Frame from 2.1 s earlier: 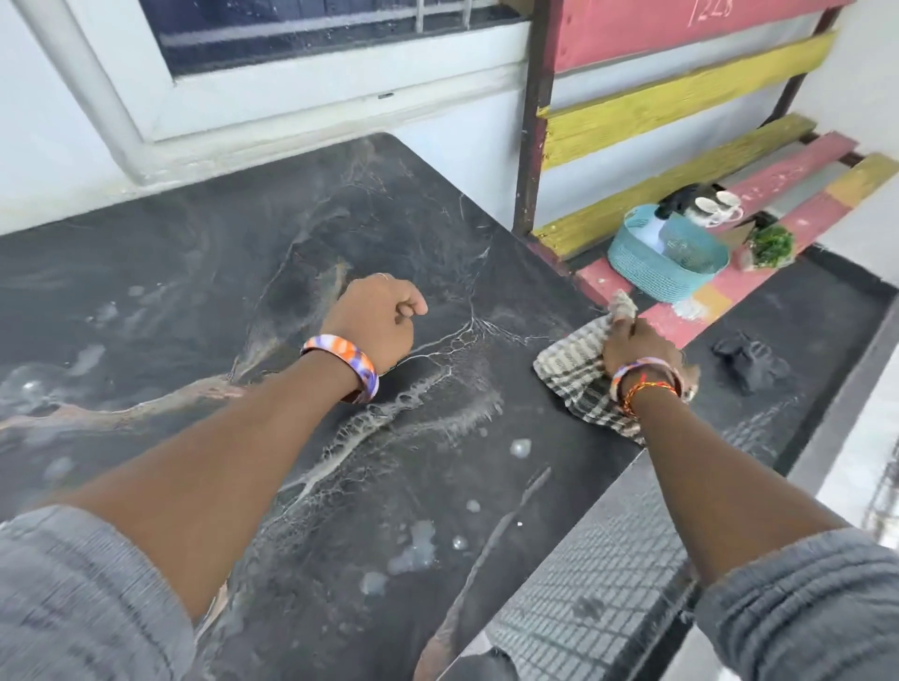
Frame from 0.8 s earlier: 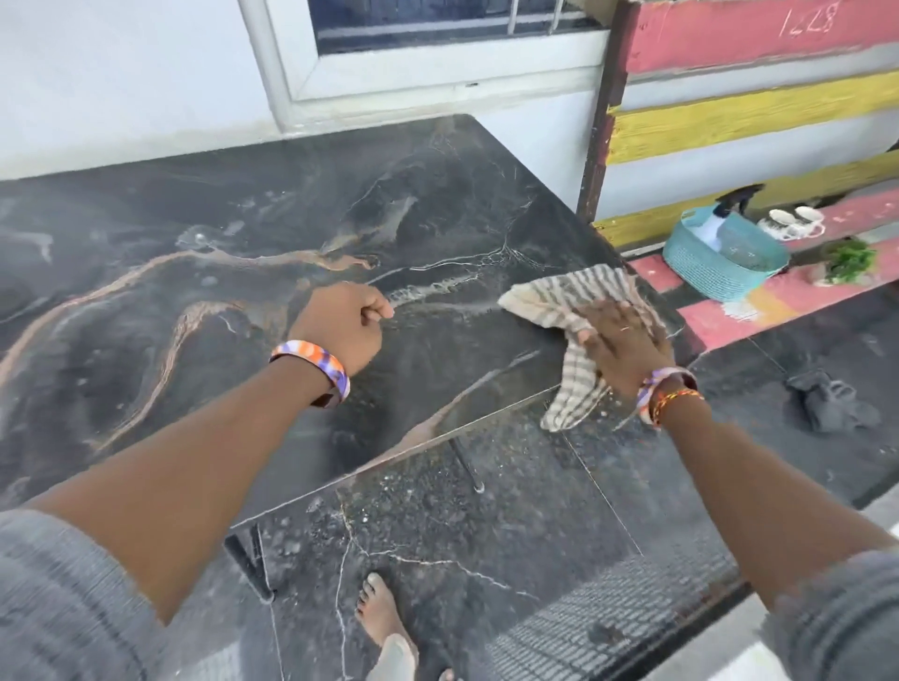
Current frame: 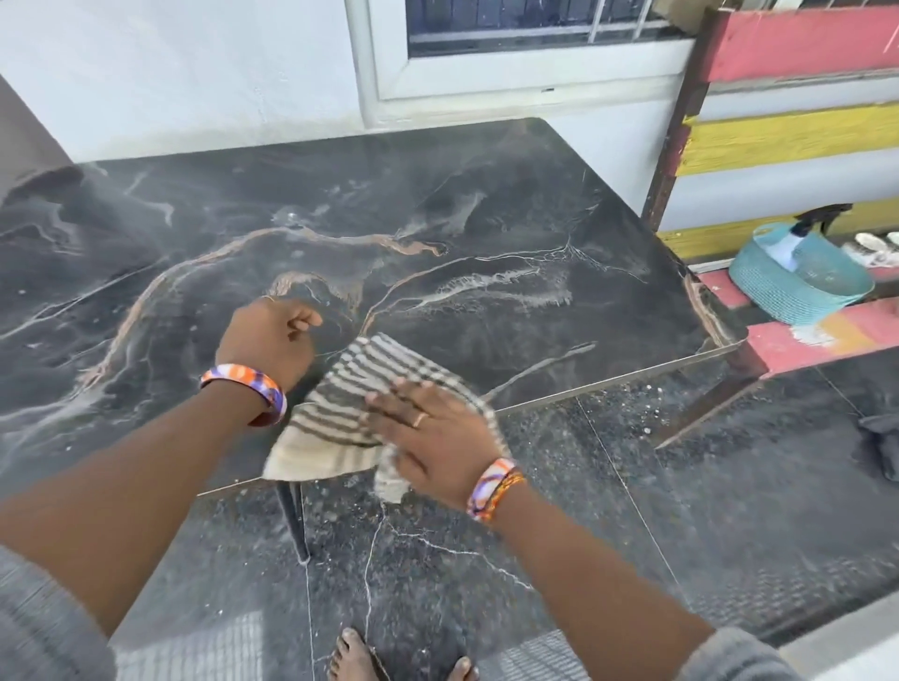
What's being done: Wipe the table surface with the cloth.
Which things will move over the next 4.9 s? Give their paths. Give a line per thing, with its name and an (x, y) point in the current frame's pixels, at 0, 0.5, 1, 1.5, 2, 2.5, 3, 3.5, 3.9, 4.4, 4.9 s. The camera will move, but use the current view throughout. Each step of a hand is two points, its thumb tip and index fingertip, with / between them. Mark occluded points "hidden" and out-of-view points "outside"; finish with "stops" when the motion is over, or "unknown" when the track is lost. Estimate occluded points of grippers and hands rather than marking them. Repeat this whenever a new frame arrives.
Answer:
checkered cloth: (377, 414) (588, 338) (331, 357) (489, 313) (429, 253) (410, 202) (397, 217) (481, 165) (312, 163) (435, 153) (483, 196)
left hand: (285, 329)/(314, 318) (250, 322)/(282, 313) (248, 270)/(275, 269) (222, 277)/(244, 263) (227, 239)/(240, 231) (216, 237)/(221, 225) (262, 201)/(261, 187) (324, 225)/(298, 199) (323, 226)/(303, 199) (320, 224)/(301, 202) (319, 216)/(302, 185)
right hand: (400, 459)/(378, 427) (543, 324)/(550, 296) (262, 371)/(252, 336) (434, 284)/(451, 261) (403, 243)/(421, 218) (365, 190)/(372, 170) (384, 221)/(366, 206) (439, 149)/(452, 136) (268, 163)/(258, 148) (404, 144)/(410, 130) (449, 180)/(467, 168)

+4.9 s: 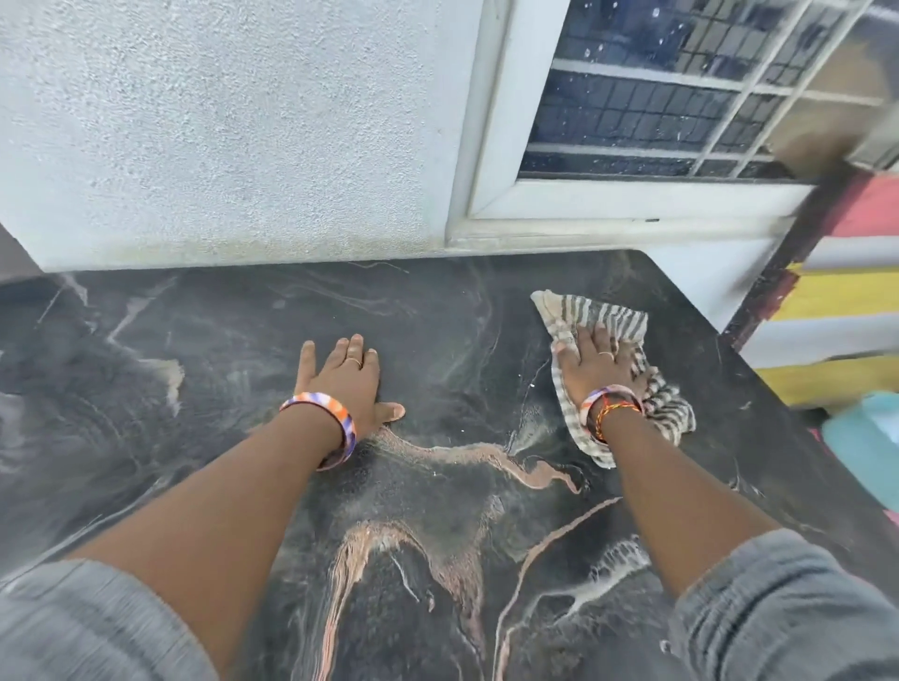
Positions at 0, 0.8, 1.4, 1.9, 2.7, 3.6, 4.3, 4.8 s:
checkered cloth: (607, 372) (434, 334) (188, 315) (35, 309) (252, 452) outside outside outside
left hand: (400, 401)/(373, 342) outside outside outside outside outside outside outside
right hand: (565, 347)/(581, 325) (394, 308)/(424, 286) (101, 305)/(110, 271) outside (157, 454)/(175, 402) outside outside outside/(276, 660)

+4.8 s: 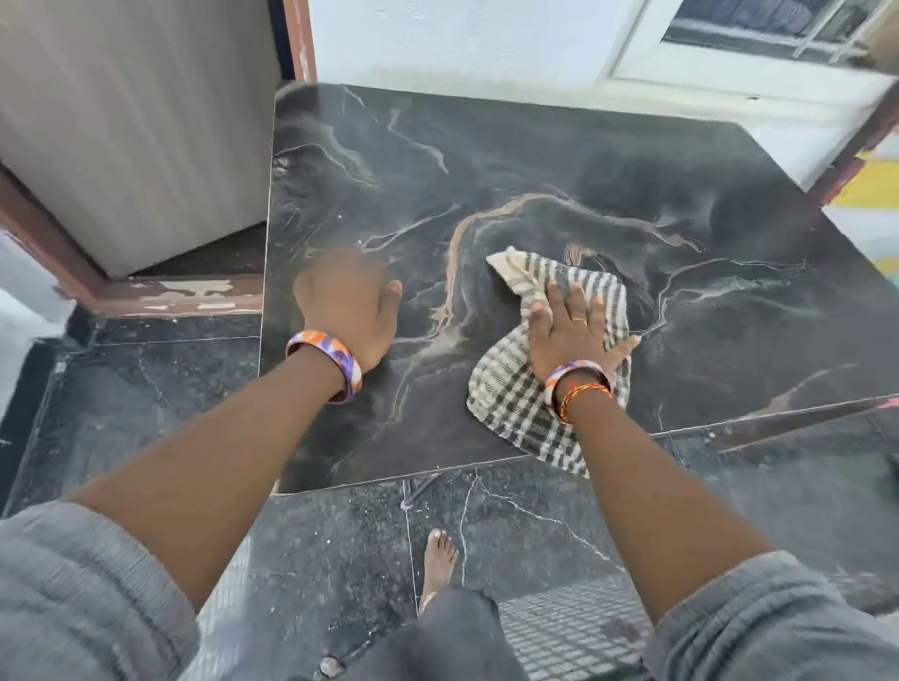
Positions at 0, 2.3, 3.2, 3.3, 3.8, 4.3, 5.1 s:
checkered cloth: (551, 358) (326, 214) (371, 425) (399, 424) (597, 407) (787, 384) outside
left hand: (390, 282)/(380, 271) (247, 255)/(253, 268) (277, 374)/(291, 360) (317, 378)/(333, 362) (522, 370)/(534, 365) (742, 347)/(744, 345) (866, 281)/(868, 283)
right hand: (542, 307)/(553, 281) (264, 209)/(254, 197) (282, 492)/(290, 440) (356, 501)/(339, 449) (597, 472)/(568, 403) (789, 424)/(769, 367) outside

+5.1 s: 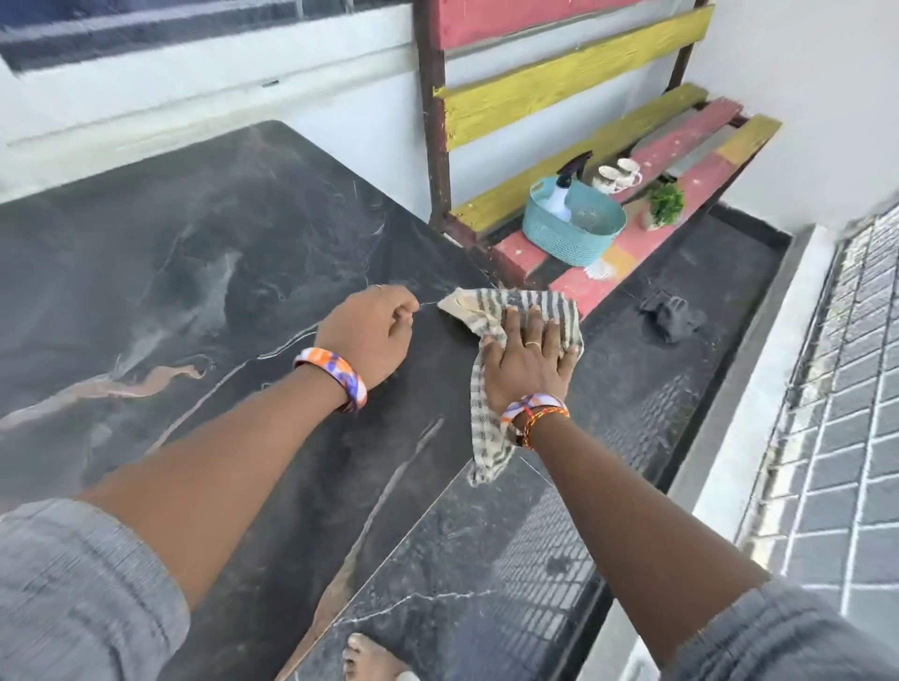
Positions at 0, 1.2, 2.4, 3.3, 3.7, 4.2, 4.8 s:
checkered cloth: (513, 358) (321, 189) (70, 288) (437, 386) (157, 632) outside (160, 321)
left hand: (400, 313)/(413, 305) (242, 160)/(246, 156) outside outside/(19, 526) outside outside outside
right hand: (495, 337)/(516, 307) (284, 138)/(301, 132) outside (375, 367)/(395, 329) (12, 652)/(48, 550) outside (52, 291)/(104, 249)

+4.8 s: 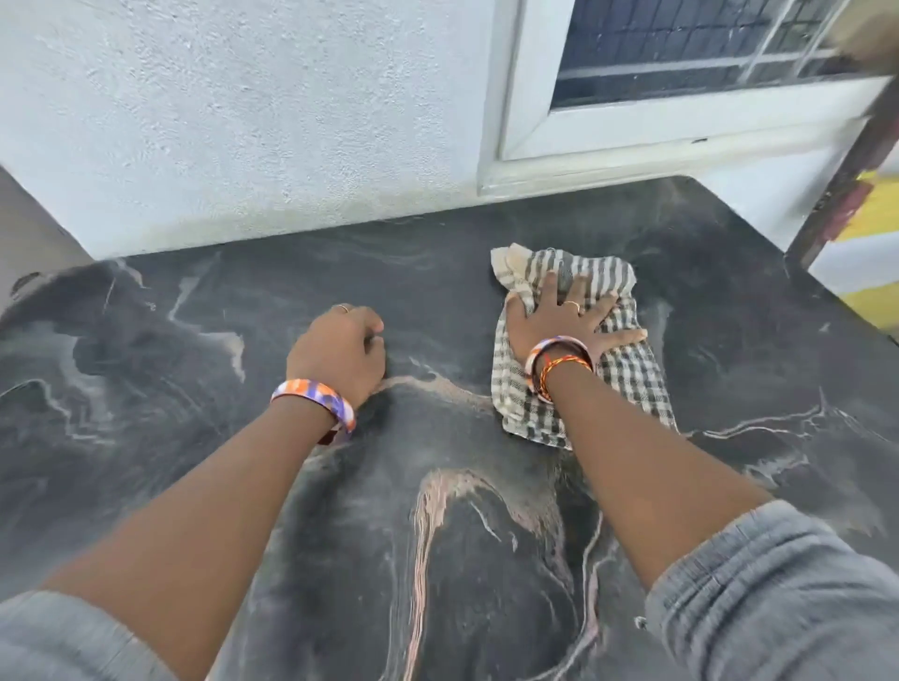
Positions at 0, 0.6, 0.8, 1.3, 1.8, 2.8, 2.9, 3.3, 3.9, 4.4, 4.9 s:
checkered cloth: (579, 348) (444, 271) (328, 284) (133, 312) (43, 505) outside outside outside outside outside (750, 289)
left hand: (368, 335)/(376, 325) (252, 290)/(254, 280) (137, 320)/(142, 310) outside outside outside outside outside (869, 473)/(863, 480) (817, 371)/(812, 380) (713, 233)/(707, 239)
right hand: (519, 295)/(555, 269) (373, 246)/(387, 219) (240, 266)/(251, 233) (16, 334)/(7, 300) outside outside outside outside outside outside (742, 236)/(736, 213)

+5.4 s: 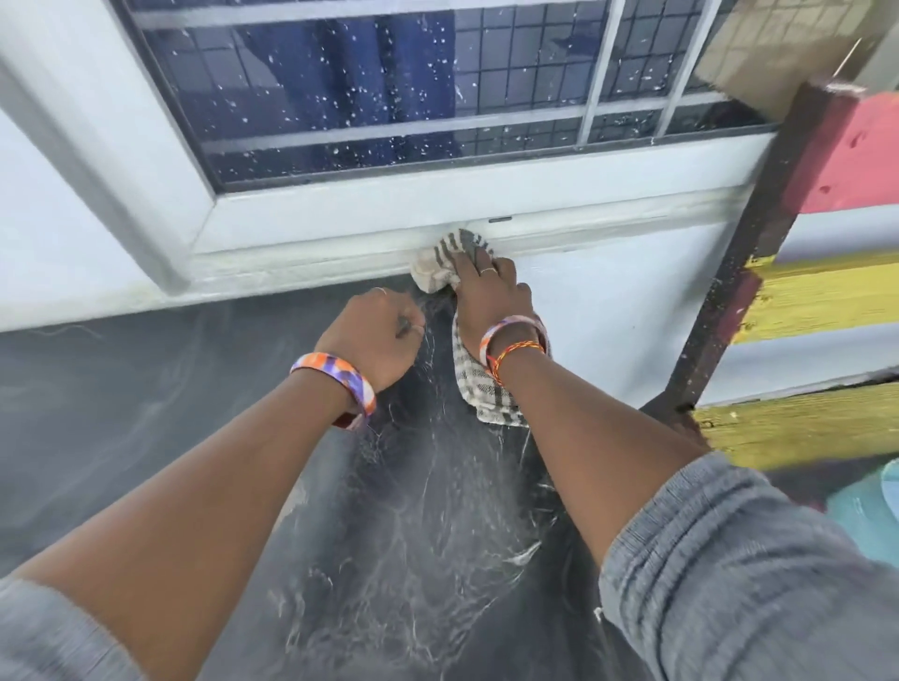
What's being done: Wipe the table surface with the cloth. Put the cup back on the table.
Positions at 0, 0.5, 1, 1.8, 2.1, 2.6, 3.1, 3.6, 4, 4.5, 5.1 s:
checkered cloth: (480, 330) (388, 365) outside outside hidden outside outside outside outside outside outside
left hand: (410, 319)/(418, 318) (414, 404)/(427, 378) outside unknown
right hand: (476, 297)/(464, 247) (351, 311)/(408, 198) (52, 522)/(158, 501) outside unknown

